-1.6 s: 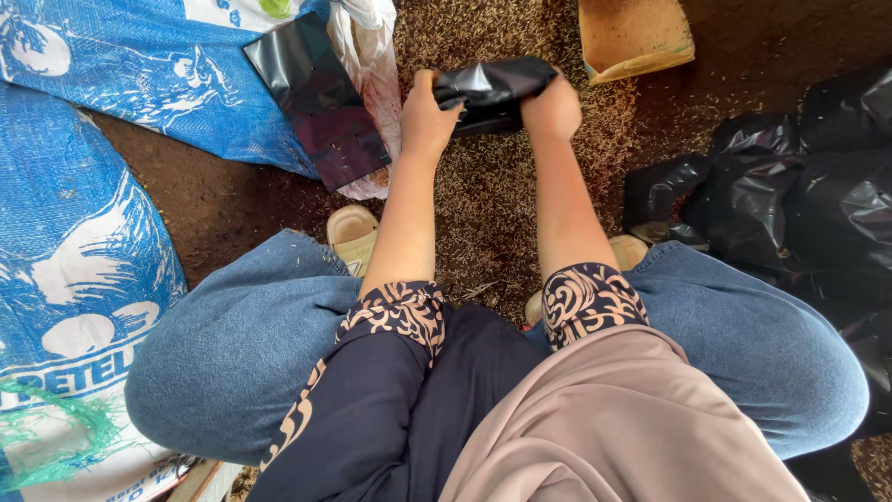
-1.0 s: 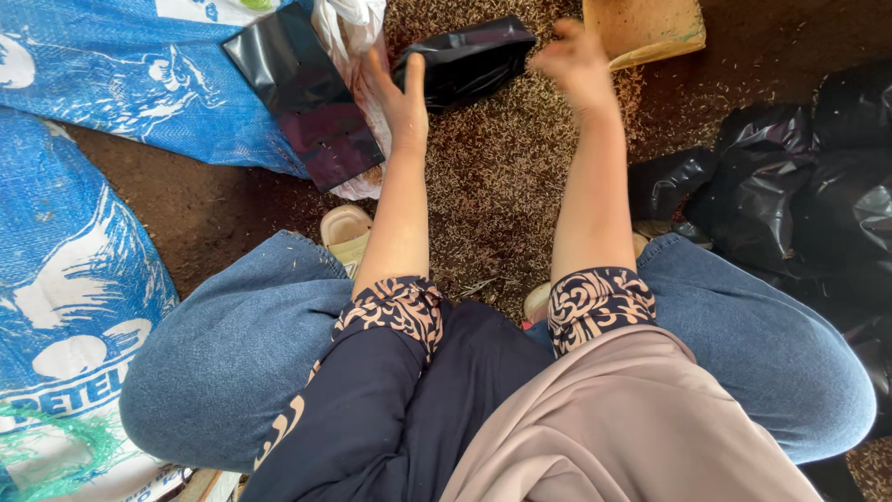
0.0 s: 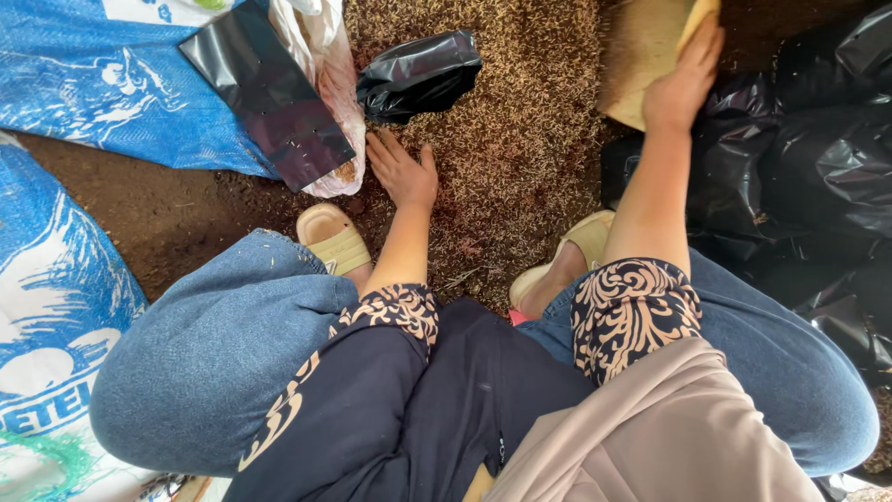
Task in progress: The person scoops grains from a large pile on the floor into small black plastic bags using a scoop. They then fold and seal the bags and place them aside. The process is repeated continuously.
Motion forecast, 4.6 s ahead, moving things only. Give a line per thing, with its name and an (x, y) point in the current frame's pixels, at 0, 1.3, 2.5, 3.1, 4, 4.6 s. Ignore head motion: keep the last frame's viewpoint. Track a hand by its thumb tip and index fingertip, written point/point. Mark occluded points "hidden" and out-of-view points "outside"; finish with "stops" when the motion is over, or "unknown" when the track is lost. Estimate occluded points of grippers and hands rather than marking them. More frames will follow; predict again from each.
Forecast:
small black plastic bag: (420, 77) (420, 77) (437, 40) (397, 57) (406, 44) (406, 44)
yellow plastic scoop: (652, 59) (537, 81) (504, 61) (448, 28) (578, 126) (560, 117)
left hand: (429, 145)/(383, 127) (486, 68)/(482, 35) (434, 101)/(431, 69) (387, 104)/(371, 77) (444, 155)/(405, 144) (507, 102)/(473, 95)
right hand: (678, 82)/(716, 18) (542, 78)/(565, 60) (505, 47)/(527, 58) (422, 40)/outside (594, 120)/(630, 87) (576, 114)/(598, 87)

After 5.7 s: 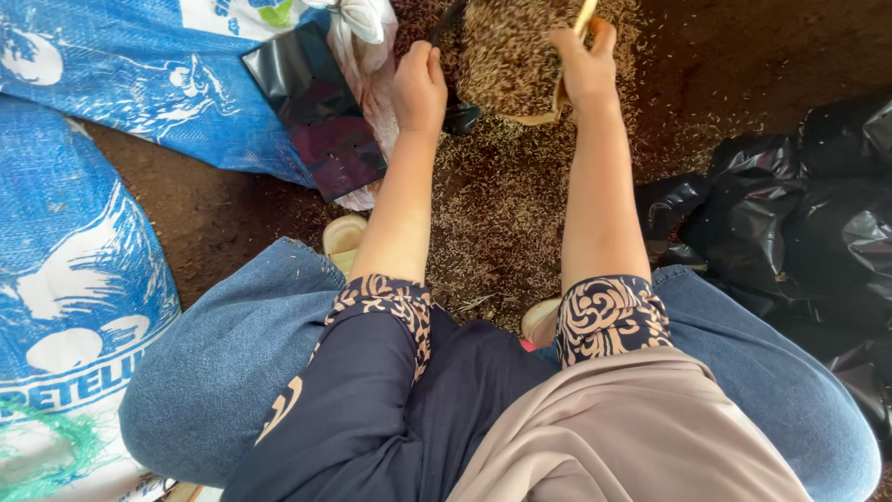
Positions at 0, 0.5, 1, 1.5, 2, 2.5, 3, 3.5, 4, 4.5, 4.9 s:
small black plastic bag: (457, 77) (443, 86) (451, 84) (496, 93) (517, 79) (518, 79) (502, 85) (499, 87) (515, 90) (525, 84) (517, 82)
yellow plastic scoop: (537, 63) (497, 53) (643, 100) stops
left hand: (435, 50)/(431, 54) (432, 89)/(428, 88) (421, 87)/(419, 94) (480, 109)/(478, 107) (475, 78)/(463, 90) (472, 56)/(471, 72) (493, 147)/(493, 136) (502, 164)/(509, 138) (508, 89)/(507, 120) (523, 109)/(515, 126) (510, 82)/(517, 99)
right hand: (553, 46)/(591, 25) (475, 64)/(554, 1) (532, 85)/(528, 95) (542, 113)/(558, 96) (577, 83)/(585, 78) (532, 113)/(545, 76) (528, 64)/(533, 60) (524, 73)/(531, 71) (534, 98)/(531, 100) (531, 128)/(528, 129) (513, 106)/(516, 120)

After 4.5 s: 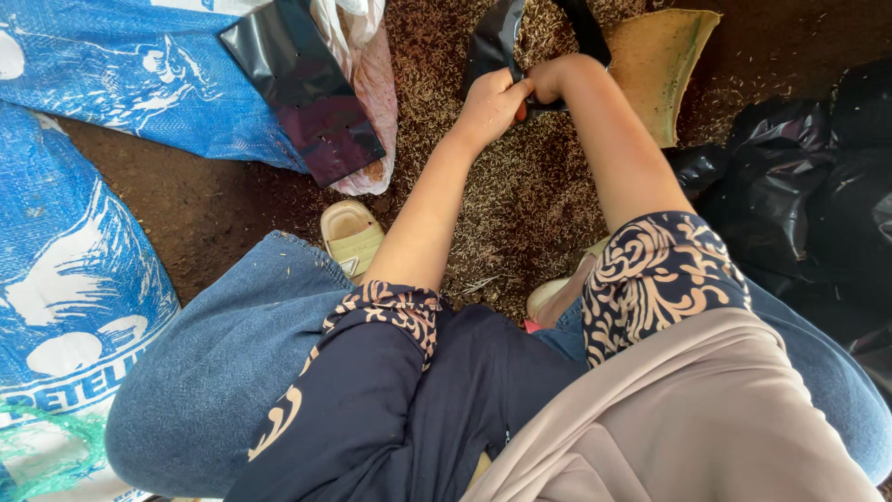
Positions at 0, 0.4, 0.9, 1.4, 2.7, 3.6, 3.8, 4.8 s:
small black plastic bag: (532, 49) (524, 49) (512, 49) (535, 44) (540, 58) (544, 39) (530, 32) (526, 24)
left hand: (530, 80)/(521, 99) (514, 51)/(523, 69) (498, 100)/(488, 106) (476, 94)/(467, 93) (516, 47)/(500, 101) (503, 80)/(481, 77) (517, 25)/outside (520, 47)/(492, 33)
right hand: (539, 99)/(535, 99) (519, 77)/(523, 92) (543, 34)/(547, 26) (664, 42)/(665, 32) (584, 20)/(568, 18) (513, 82)/(512, 80) (557, 30)/(559, 23) (579, 2)/outside

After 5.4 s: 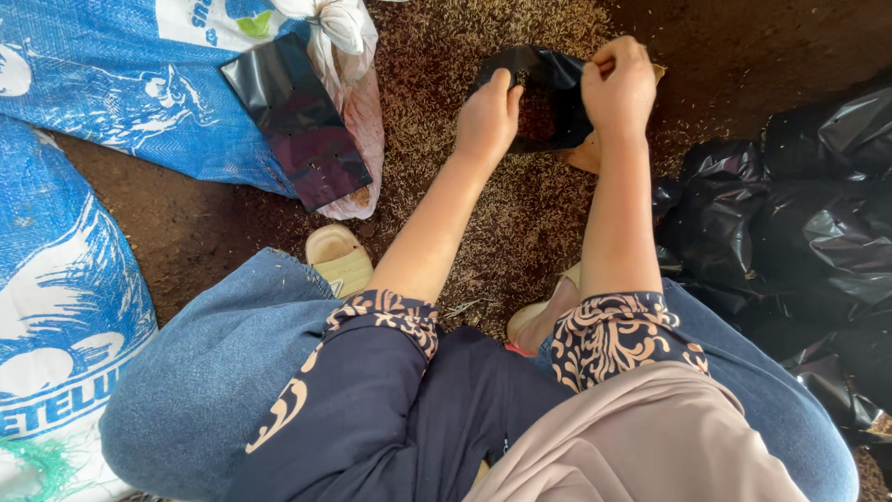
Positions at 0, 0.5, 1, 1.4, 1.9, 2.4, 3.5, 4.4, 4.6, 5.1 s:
small black plastic bag: (541, 98) (544, 104) (545, 110) (543, 107) (534, 101) (545, 104) (541, 88) (478, 94) (479, 101) (476, 94)
left hand: (518, 85)/(507, 95) (533, 128)/(527, 130) (494, 66)/(505, 60) (497, 69)/(475, 75) (545, 131)/(544, 124) (554, 131)/(554, 126) (505, 61)/(485, 62) (432, 59)/(417, 70) (438, 63)/(419, 67) (496, 193)/(464, 170)
right hand: (584, 77)/(586, 68) (543, 122)/(539, 112) (548, 113)/(545, 101) (546, 116)/(546, 103) (524, 131)/(525, 119) (522, 100)/(518, 93) (583, 64)/(598, 59) (538, 61)/(549, 67) (549, 60)/(567, 55) (658, 119)/(674, 98)

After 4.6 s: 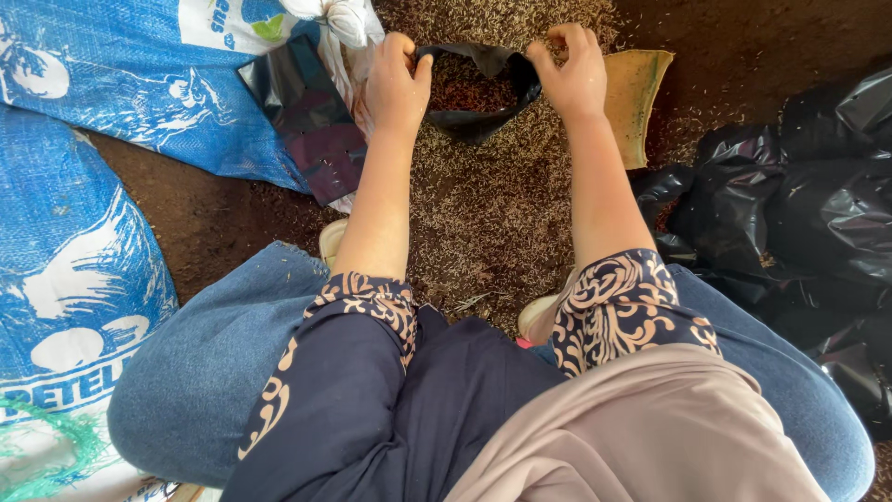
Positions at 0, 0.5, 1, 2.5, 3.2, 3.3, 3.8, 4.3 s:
small black plastic bag: (478, 91) (474, 83) (474, 83) (469, 84) (477, 71) (476, 70) (473, 77) (472, 86)
yellow plastic scoop: (627, 106) (624, 101) (608, 90) (600, 87) (546, 73) (539, 57) (502, 28) (606, 98)
left hand: (431, 51)/(413, 55) (496, 180)/(465, 158) (498, 153)/(453, 155) (470, 99)/(472, 97) (438, 88)/(466, 13) (440, 97)/(461, 15) (453, 110)/(453, 18) (406, 104)/(394, 102)
right hand: (543, 44)/(561, 39) (661, 100)/(676, 79) (649, 104)/(662, 54) (628, 87)/(621, 95) (558, 56)/(591, 64) (546, 44)/(588, 47) (491, 37)/outside (626, 99)/(639, 110)

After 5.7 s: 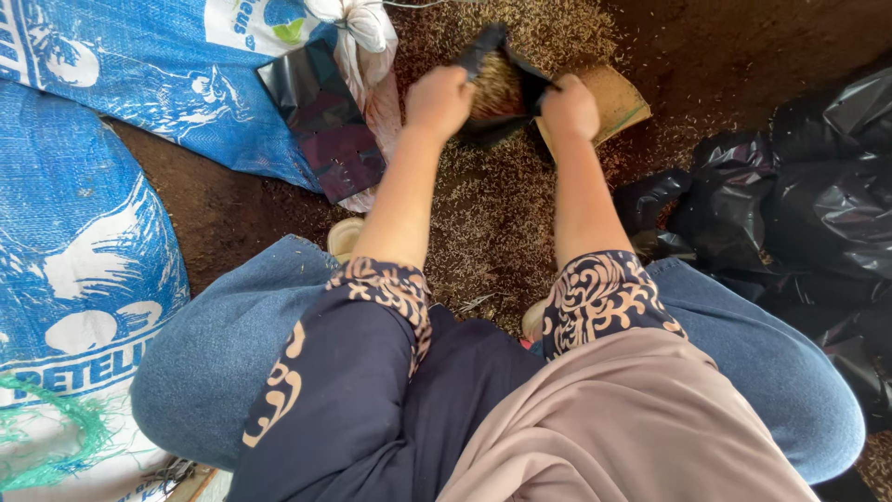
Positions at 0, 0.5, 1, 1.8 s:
left hand: (469, 84)/(460, 86) (440, 80)/(426, 78) (456, 87)/(429, 87) (455, 84)/(433, 90)
right hand: (551, 90)/(555, 93) (538, 77)/(553, 72) (534, 75)/(557, 94) (536, 86)/(553, 101)

